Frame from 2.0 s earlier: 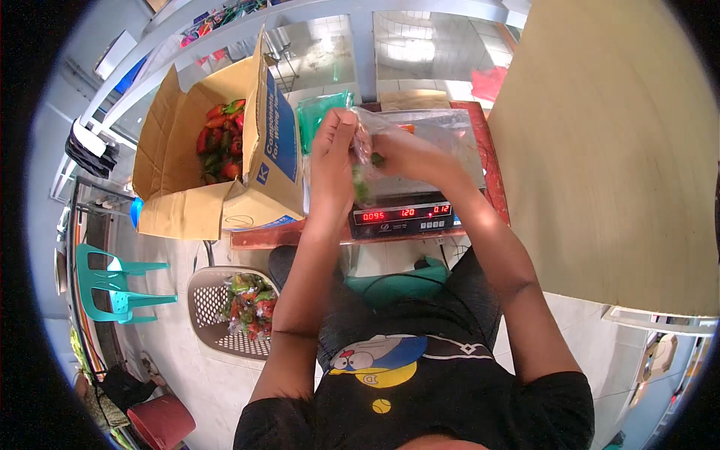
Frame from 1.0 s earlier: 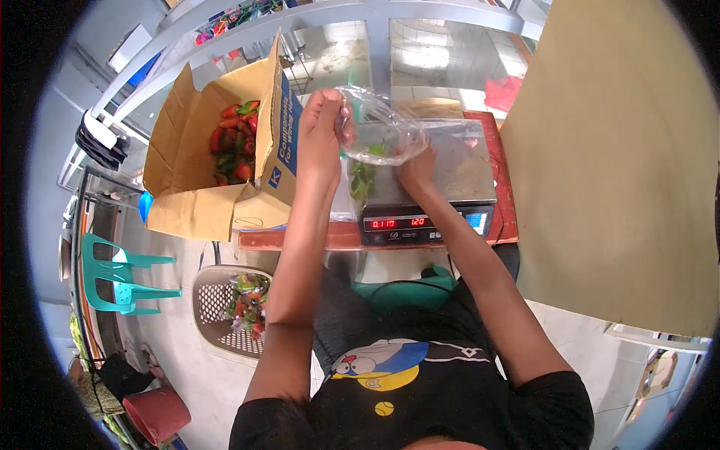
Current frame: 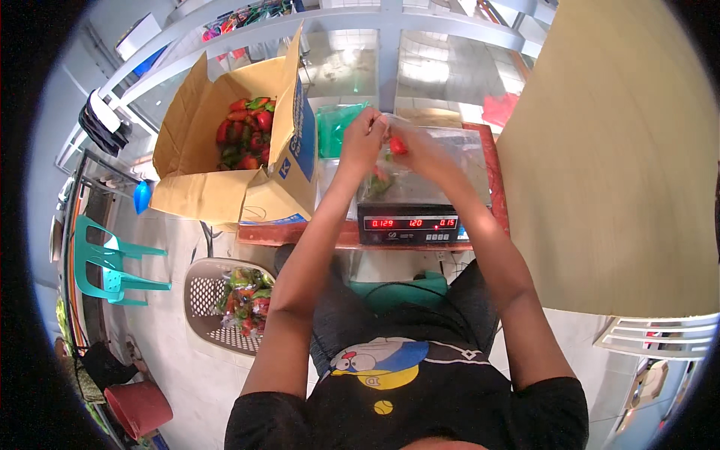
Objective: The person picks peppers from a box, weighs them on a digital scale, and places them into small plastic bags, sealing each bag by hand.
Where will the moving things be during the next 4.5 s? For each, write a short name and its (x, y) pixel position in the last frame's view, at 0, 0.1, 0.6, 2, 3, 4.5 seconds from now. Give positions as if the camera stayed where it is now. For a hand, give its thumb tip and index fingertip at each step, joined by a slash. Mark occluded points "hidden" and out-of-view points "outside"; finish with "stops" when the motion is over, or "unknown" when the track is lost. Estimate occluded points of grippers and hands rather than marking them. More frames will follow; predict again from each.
clear plastic bag: (385, 163) (384, 163) (394, 139) (430, 245) (406, 246) (429, 178)
red pepper: (397, 145) (387, 153) (381, 164) (432, 275) hidden (429, 177)
left hand: (383, 119)/(382, 128) (384, 118)/(382, 124) (396, 95)/(391, 99) (433, 240)/(438, 241) (401, 236)/(408, 223) (422, 154)/(414, 155)
right hand: (392, 150)/(387, 130) (391, 159)/(382, 143) (430, 122)/(436, 117) (438, 189)/(422, 192) (415, 238)/(408, 216) (397, 204)/(402, 193)

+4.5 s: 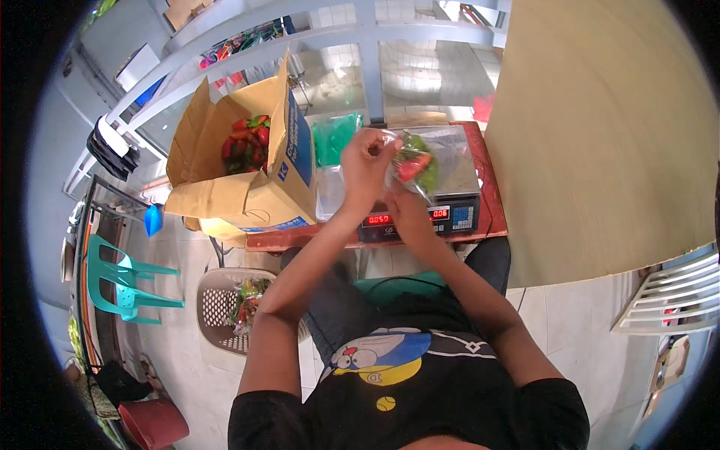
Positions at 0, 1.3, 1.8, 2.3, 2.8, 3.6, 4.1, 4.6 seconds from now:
clear plastic bag: (412, 166) (469, 223) (416, 221) (437, 206) (415, 262) (431, 226) (439, 224) (431, 207)
red pepper: (413, 166) (474, 231) (454, 224) (434, 216) (407, 261) (411, 224) (433, 232) hidden
left hand: (401, 143)/(394, 145) (450, 191)/(439, 180) (413, 205)/(407, 199) (416, 201)/(413, 195) (411, 232)/(407, 225) (400, 207)/(406, 205) (434, 207)/(429, 195) (440, 228)/(427, 195)
right hand: (386, 194)/(391, 185) (453, 183)/(442, 184) (437, 209)/(442, 213) (420, 223)/(407, 236) (429, 231)/(431, 226) (431, 209)/(415, 211) (448, 183)/(445, 196) (434, 202)/(437, 191)

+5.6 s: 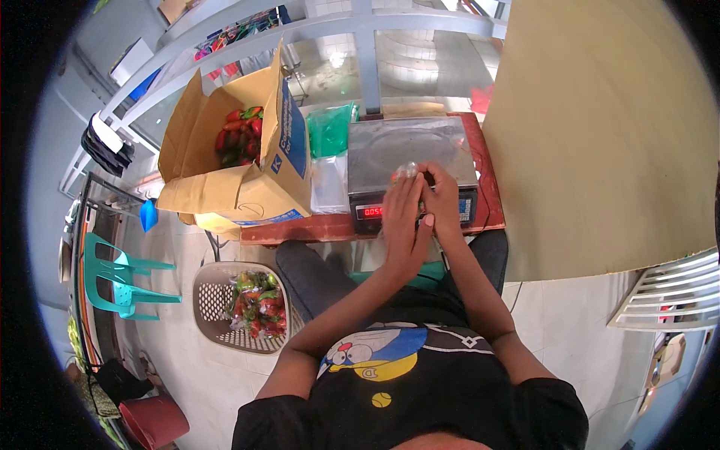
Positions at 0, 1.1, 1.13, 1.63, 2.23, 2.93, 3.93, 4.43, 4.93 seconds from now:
clear plastic bag: (413, 186) (411, 195) (410, 195) (417, 203) (417, 214) (421, 193) (411, 208) (344, 257) (245, 299)
left hand: (430, 215)/(418, 178) (408, 192)/(384, 157) (409, 191)/(389, 158) (412, 191)/(409, 176) (413, 198)/(407, 193) (419, 184)/(419, 180) (405, 194)/(404, 187) (326, 226)/(328, 227) (237, 296)/(233, 290)
right hand: (419, 175)/(421, 169) (417, 182)/(420, 171) (417, 181)/(421, 170) (419, 185)/(420, 176) (420, 202)/(420, 185) (428, 180)/(431, 170) (415, 195)/(412, 192) (351, 245)/(344, 231) (366, 249)/(357, 243)

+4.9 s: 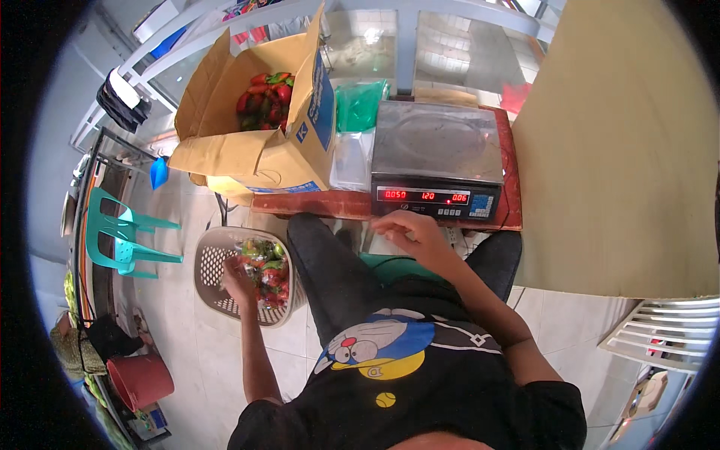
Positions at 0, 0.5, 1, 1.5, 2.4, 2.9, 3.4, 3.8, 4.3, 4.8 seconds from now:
clear plastic bag: hidden (357, 156) (357, 159) (366, 115) (412, 179) (425, 199) (430, 231) (425, 220) (418, 201) (415, 204)
left hand: (244, 261)/(240, 255) (357, 170)/(358, 158) (353, 154)/(356, 152) (364, 73)/(361, 73) (336, 167)/(342, 169) (335, 195)/(349, 194) (434, 182)/(438, 174) (420, 179)/(420, 178) (391, 152)/(393, 163) (368, 147)/(366, 166)
right hand: (388, 232)/(381, 224) (431, 233)/(425, 225) (441, 231)/(434, 222) (453, 196)/(444, 190) (505, 152)/(499, 152) (497, 149)/(491, 154) (451, 187)/(454, 191) (441, 188)/(441, 188) (458, 178)/(461, 186) (466, 180)/(466, 186)

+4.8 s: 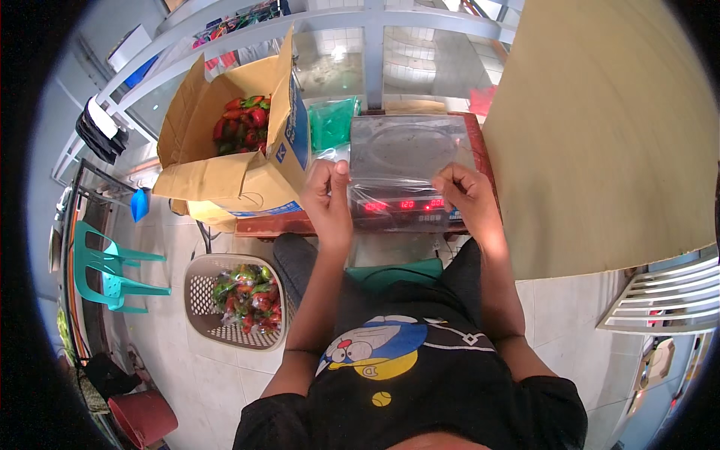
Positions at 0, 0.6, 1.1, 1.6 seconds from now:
clear plastic bag: (394, 211) (388, 220) (417, 233) (415, 222)
left hand: (343, 163)/(342, 181) (346, 175)/(343, 173) (413, 214)/(414, 206) (406, 194)/(406, 190)
right hand: (439, 183)/(440, 189) (435, 181)/(438, 190) (414, 203)/(430, 209) (425, 199)/(437, 209)

